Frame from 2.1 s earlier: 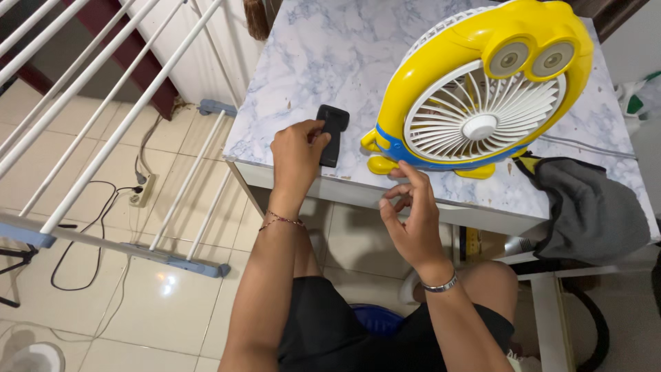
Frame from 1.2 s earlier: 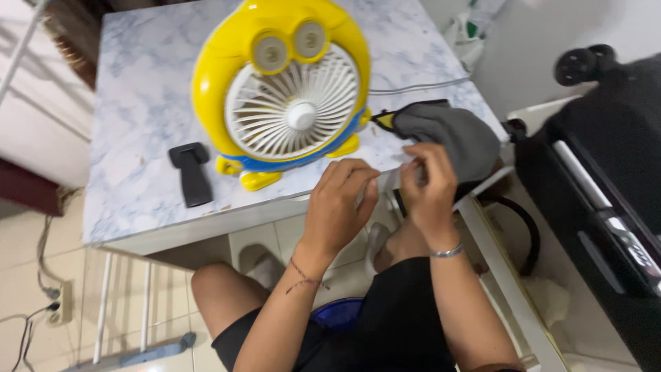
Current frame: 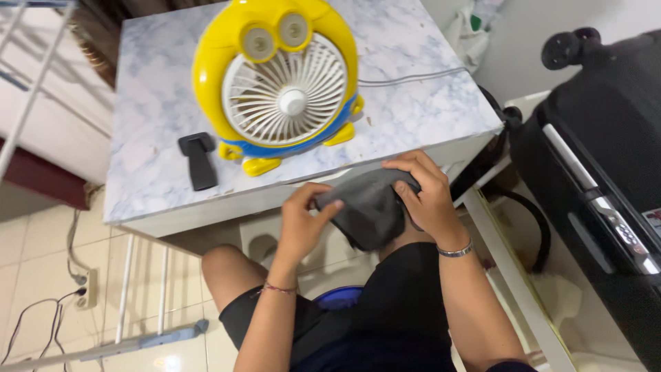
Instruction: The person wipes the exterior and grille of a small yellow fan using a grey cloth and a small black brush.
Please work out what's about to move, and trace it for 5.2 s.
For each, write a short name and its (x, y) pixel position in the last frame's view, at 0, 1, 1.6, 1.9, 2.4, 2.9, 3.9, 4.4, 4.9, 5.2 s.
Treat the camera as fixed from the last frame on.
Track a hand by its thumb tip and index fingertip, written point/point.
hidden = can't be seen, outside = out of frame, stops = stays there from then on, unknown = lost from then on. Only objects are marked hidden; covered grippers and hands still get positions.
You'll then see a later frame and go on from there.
small yellow cartoon fan: (277, 81) (277, 81) (277, 81) (277, 81) (275, 62) (271, 35) (241, 40) (237, 54) (278, 62) (281, 67)
grey cloth: (368, 205) (316, 200) (331, 79) (322, 94) (327, 102) (325, 81) (286, 49) (288, 45) (334, 100) (369, 123)
left hand: (339, 205)/(328, 192) (248, 183)/(251, 180) (257, 114)/(246, 100) (252, 101)/(243, 89) (257, 98)/(246, 89) (249, 71)/(240, 63) (240, 71)/(217, 44) (241, 80)/(229, 54) (227, 78)/(216, 47) (220, 88)/(206, 53)
right hand: (395, 182)/(387, 165) (361, 173)/(360, 160) (392, 49)/(398, 33) (354, 63)/(373, 24) (337, 79)/(355, 32) (328, 59)/(351, 6) (251, 42)/(242, 1) (244, 39)/(228, 7) (341, 67)/(365, 25) (384, 76)/(404, 55)

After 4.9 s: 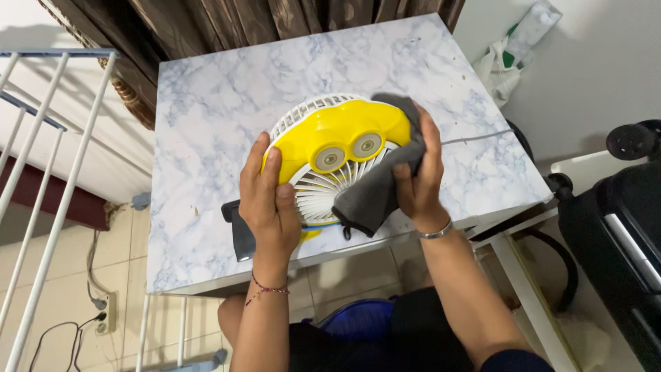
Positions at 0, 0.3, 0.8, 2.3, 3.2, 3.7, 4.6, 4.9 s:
small yellow cartoon fan: (339, 163) (340, 164) (303, 149) (331, 219) (372, 166) (331, 160) (337, 163) (338, 164)
grey cloth: (384, 181) (412, 190) (338, 173) (305, 173) (325, 165) (307, 203) (297, 187) (298, 186)
left hand: (286, 179)/(276, 150) (277, 186)/(265, 154) (292, 162)/(284, 131) (253, 158)/(253, 141) (282, 162)/(263, 128) (285, 192)/(248, 167) (282, 196)/(246, 173) (294, 202)/(249, 175)
right hand: (400, 162)/(425, 118) (434, 154)/(455, 130) (323, 141)/(319, 106) (333, 178)/(327, 122) (376, 129)/(369, 78) (351, 135)/(355, 89) stops

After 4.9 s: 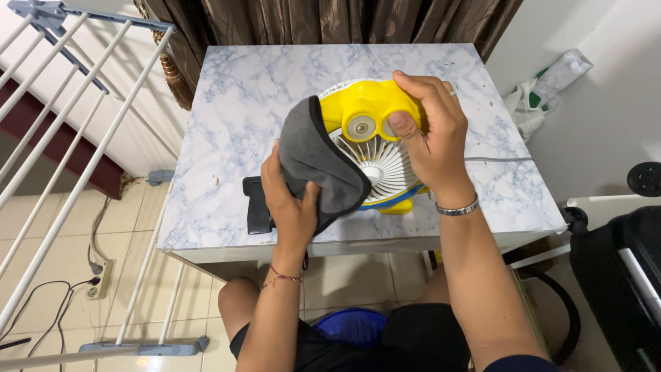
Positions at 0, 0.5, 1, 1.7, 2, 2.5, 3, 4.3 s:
grey cloth: (321, 167) (330, 136) (342, 200) (373, 197) (455, 144) (445, 131) (432, 124) (430, 178)
left hand: (314, 183)/(278, 147) (316, 147)/(292, 110) (337, 212)/(350, 190) (326, 205)/(325, 182) (329, 127)/(315, 87) (334, 118)/(323, 84) stops
right hand: (386, 119)/(397, 79) (385, 121)/(398, 78) (392, 122)/(399, 77) (429, 170)/(432, 153) (480, 90)/(478, 73) (421, 157)/(451, 129) (435, 146)/(446, 99) (415, 181)/(429, 160)

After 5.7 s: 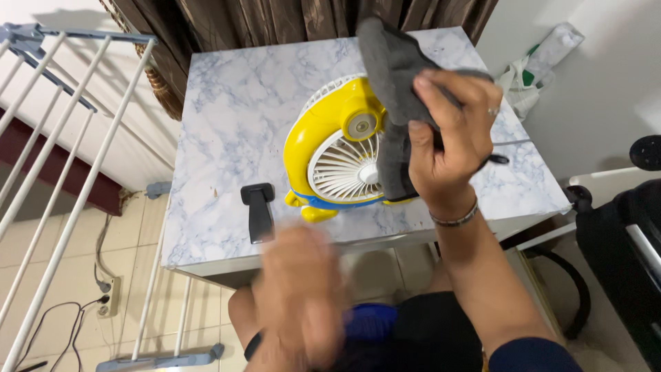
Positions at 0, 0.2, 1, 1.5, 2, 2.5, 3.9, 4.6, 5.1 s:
small yellow cartoon fan: (353, 147) (353, 147) (367, 143) (366, 148) (366, 148) (366, 148) (386, 135) stops
grey cloth: (408, 103) (383, 114) (415, 177) (433, 193) (424, 223) (386, 269) (324, 190) (319, 218) (303, 230)
left hand: (324, 228)/(311, 200) (306, 163)/(278, 132) (323, 163)/(293, 125) (311, 187)/(289, 167) (403, 224)/(401, 221) (380, 254)/(369, 244) (309, 147)/(297, 118) (314, 187)/(297, 164) (308, 200)/(301, 179)
right hand: (404, 117)/(415, 83) (330, 131)/(319, 105) (386, 194)/(391, 177) (434, 212)/(442, 179) (434, 249)/(440, 223) (384, 261)/(392, 238) (430, 144)/(442, 106) (435, 146)/(451, 110) (440, 145)/(455, 106)

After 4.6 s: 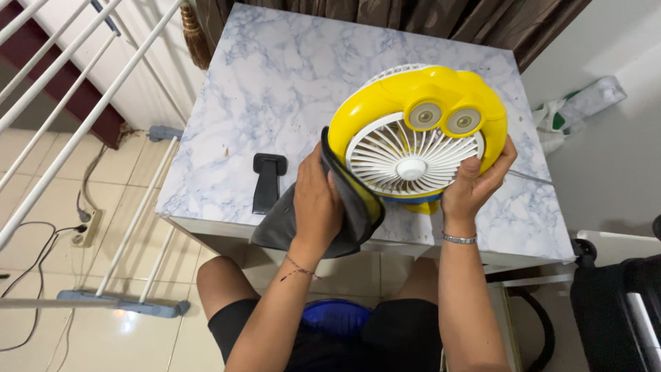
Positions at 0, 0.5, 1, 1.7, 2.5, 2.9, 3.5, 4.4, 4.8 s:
small yellow cartoon fan: (418, 134) (424, 135) (424, 140) (428, 139) (433, 143) (430, 137) (430, 137) (440, 133) (440, 121)
grey cloth: (330, 205) (311, 212) (318, 216) (321, 217) (324, 221) (362, 231) (505, 160) (471, 181) (490, 157)
left hand: (334, 172)/(323, 144) (323, 183)/(323, 160) (328, 185)/(325, 163) (328, 183)/(325, 165) (334, 193)/(324, 167) (375, 219)/(364, 210) (429, 112)/(415, 63) (422, 108)/(420, 65) (423, 101)/(416, 62)
right hand: (472, 163)/(495, 131) (477, 163)/(500, 128) (481, 166)/(508, 131) (463, 179)/(512, 151) (465, 184)/(512, 154) (466, 186)/(513, 166) (573, 103)/(573, 91) (494, 167)/(509, 144) (516, 105)/(535, 57)

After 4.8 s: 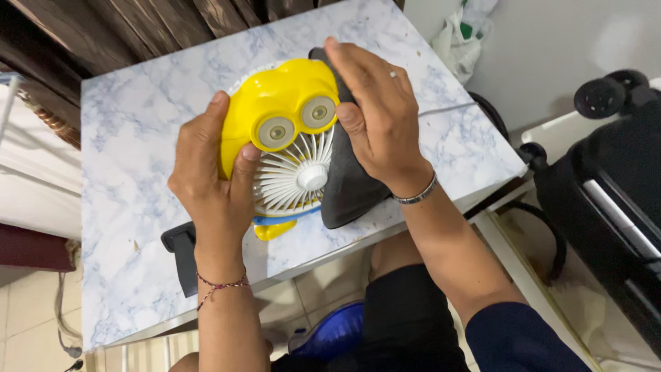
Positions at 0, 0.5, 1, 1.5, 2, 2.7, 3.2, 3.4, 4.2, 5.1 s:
small yellow cartoon fan: (293, 145) (300, 147) (298, 151) (298, 151) (298, 151) (295, 161) stops
grey cloth: (351, 165) (362, 188) (364, 197) (365, 199) (363, 199) (384, 198) (464, 205) (455, 184) (438, 184) (438, 184)
small black brush: (184, 257) (184, 257) (184, 257) (184, 257) (184, 257) (184, 257) (184, 257) (184, 257) (187, 259) (293, 212)
left hand: (258, 140)/(224, 107) (259, 138)/(223, 107) (253, 139)/(220, 110) (255, 141)/(221, 110) (252, 141)/(218, 112) (250, 174)/(199, 125) (435, 243)/(420, 212) (435, 243)/(413, 204) (203, 265)/(150, 257) (267, 226)/(207, 194)
right hand: (342, 105)/(338, 46) (364, 166)/(394, 121) (376, 175)/(370, 152) (379, 174)/(374, 155) (381, 166)/(378, 159) (409, 176)/(415, 163) (464, 185)/(485, 157) (435, 143)/(441, 101) (375, 207)/(373, 207) (282, 235)/(286, 230)

